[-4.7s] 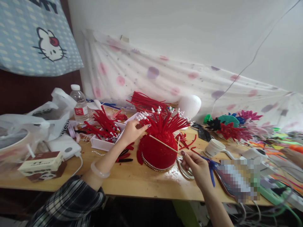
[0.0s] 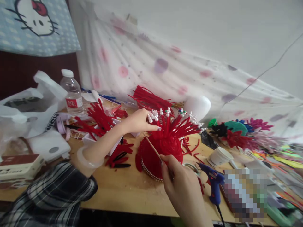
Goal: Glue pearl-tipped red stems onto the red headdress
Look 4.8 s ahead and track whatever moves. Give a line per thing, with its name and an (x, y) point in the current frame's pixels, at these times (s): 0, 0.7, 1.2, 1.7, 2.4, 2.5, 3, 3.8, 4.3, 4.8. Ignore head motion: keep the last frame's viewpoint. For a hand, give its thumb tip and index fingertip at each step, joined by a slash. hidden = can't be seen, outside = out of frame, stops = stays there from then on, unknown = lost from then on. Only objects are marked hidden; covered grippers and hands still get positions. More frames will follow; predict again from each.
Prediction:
wooden stick: (155, 150) (161, 144) (159, 145) (157, 145) (166, 164) (178, 157) (202, 161) (189, 155) (187, 152) (186, 153)
left hand: (158, 129)/(151, 128) (157, 129)/(150, 130) (156, 130)/(151, 131) (157, 130)/(152, 132) (143, 124)/(143, 123) (140, 125)/(144, 121) (129, 121)/(131, 116) (153, 135)/(148, 136) (156, 134)/(152, 135) (158, 134)/(154, 134)
right hand: (166, 163)/(160, 161) (166, 153)/(164, 153) (164, 154)/(162, 155) (161, 153)/(160, 154) (183, 190)/(179, 185) (197, 191)/(193, 184) (201, 181)/(197, 171) (188, 178)/(184, 169) (182, 176)/(183, 163) (182, 177)/(184, 163)

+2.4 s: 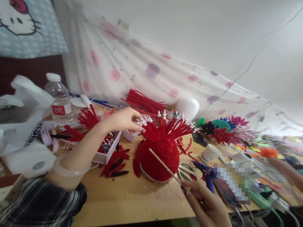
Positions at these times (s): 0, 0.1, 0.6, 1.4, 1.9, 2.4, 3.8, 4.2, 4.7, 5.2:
wooden stick: (166, 167) (176, 159) (197, 160) (186, 155) (183, 152) (182, 154) (182, 151) (182, 153) (182, 153) (180, 151)
left hand: (142, 129)/(141, 128) (139, 130)/(141, 126) (127, 127)/(128, 122) (151, 138)/(146, 141) (154, 138)/(150, 139) (156, 138)/(152, 138) (169, 135)/(164, 136) (172, 136)/(171, 134) (167, 136)/(164, 134) (157, 140)/(155, 137)
right hand: (185, 192)/(180, 186) (198, 190)/(193, 183) (199, 179)/(194, 170) (186, 178)/(182, 170) (181, 177)/(181, 164) (181, 178)/(181, 164) (177, 179)/(181, 165) (177, 180)/(182, 164) (178, 180)/(182, 164) (177, 179)/(179, 165)

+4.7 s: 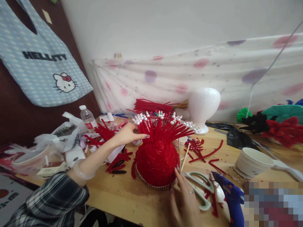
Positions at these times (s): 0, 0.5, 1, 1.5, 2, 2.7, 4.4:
left hand: (148, 137)/(147, 135) (140, 141)/(141, 139) (137, 150)/(136, 145) (138, 153)/(140, 143) (148, 161)/(144, 142) (120, 180)/(124, 185) unknown
right hand: (174, 189)/(176, 170) (175, 189)/(175, 171) (175, 189)/(175, 171) (174, 190)/(175, 171) (174, 190)/(174, 171) (177, 185)/(180, 172) outside/(145, 211)

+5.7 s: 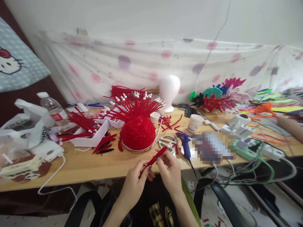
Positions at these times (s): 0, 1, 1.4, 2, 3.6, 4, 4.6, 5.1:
bunch of pearl-tipped red stems: (156, 157) (160, 163) (162, 160) (166, 162) (165, 164) (164, 164) (159, 163) (138, 155)
left hand: (150, 166)/(153, 164) (149, 171)/(153, 176) (144, 136)/(146, 133) (151, 119)/(149, 122) (121, 98)/(115, 90) unknown
right hand: (158, 157)/(155, 153) (156, 152)/(152, 162) (161, 148)/(156, 159) (160, 152)/(156, 165) (159, 154)/(155, 167) (158, 154)/(155, 166) (153, 152)/(154, 166) (146, 161)/(144, 167)

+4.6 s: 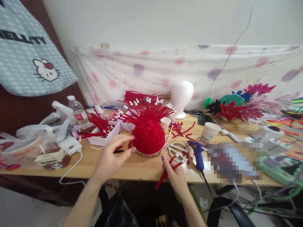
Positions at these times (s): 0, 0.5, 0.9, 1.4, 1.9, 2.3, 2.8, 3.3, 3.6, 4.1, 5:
bunch of pearl-tipped red stems: (169, 170) (147, 159) (145, 156) (146, 156) (145, 157) (145, 155) (145, 158) (143, 160) (141, 162) (145, 173) (157, 152)
left hand: (134, 148)/(135, 137) (150, 152)/(147, 152) (158, 159)/(154, 156) (147, 150)/(144, 151) (155, 158)/(152, 155) (150, 152)/(146, 153) (147, 151)/(146, 150) (153, 163)/(153, 162) (154, 165)/(154, 165) (157, 164)/(158, 164) (169, 154)/(170, 155)
right hand: (162, 158)/(163, 173) (155, 166)/(152, 172) (159, 162)/(157, 167) (160, 163)/(158, 166) (161, 164)/(158, 165) (156, 167)/(156, 173) (158, 167)/(158, 173) (159, 167)/(158, 171) (158, 168)/(156, 172) (159, 164)/(158, 169) (172, 155)/(167, 160)

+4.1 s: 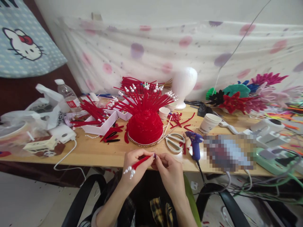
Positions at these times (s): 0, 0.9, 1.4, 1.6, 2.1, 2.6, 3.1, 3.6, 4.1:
bunch of pearl-tipped red stems: (140, 163) (153, 143) (160, 128) (173, 105) (176, 107) (174, 106) (155, 133) (141, 140) (132, 136)
left hand: (153, 154)/(154, 155) (166, 145)/(167, 146) (171, 131)/(173, 132) (170, 114)/(173, 115) (169, 109)/(174, 111) (166, 108)/(169, 111) (167, 134)/(165, 134) (153, 138)/(152, 139) (144, 134)/(140, 135)
right hand: (155, 155)/(153, 159) (169, 146)/(164, 151) (174, 136)/(168, 138) (169, 136)/(165, 134) (166, 140)/(162, 137) (166, 141)/(163, 139) (200, 145)/(206, 145) (192, 139)/(193, 144) unknown

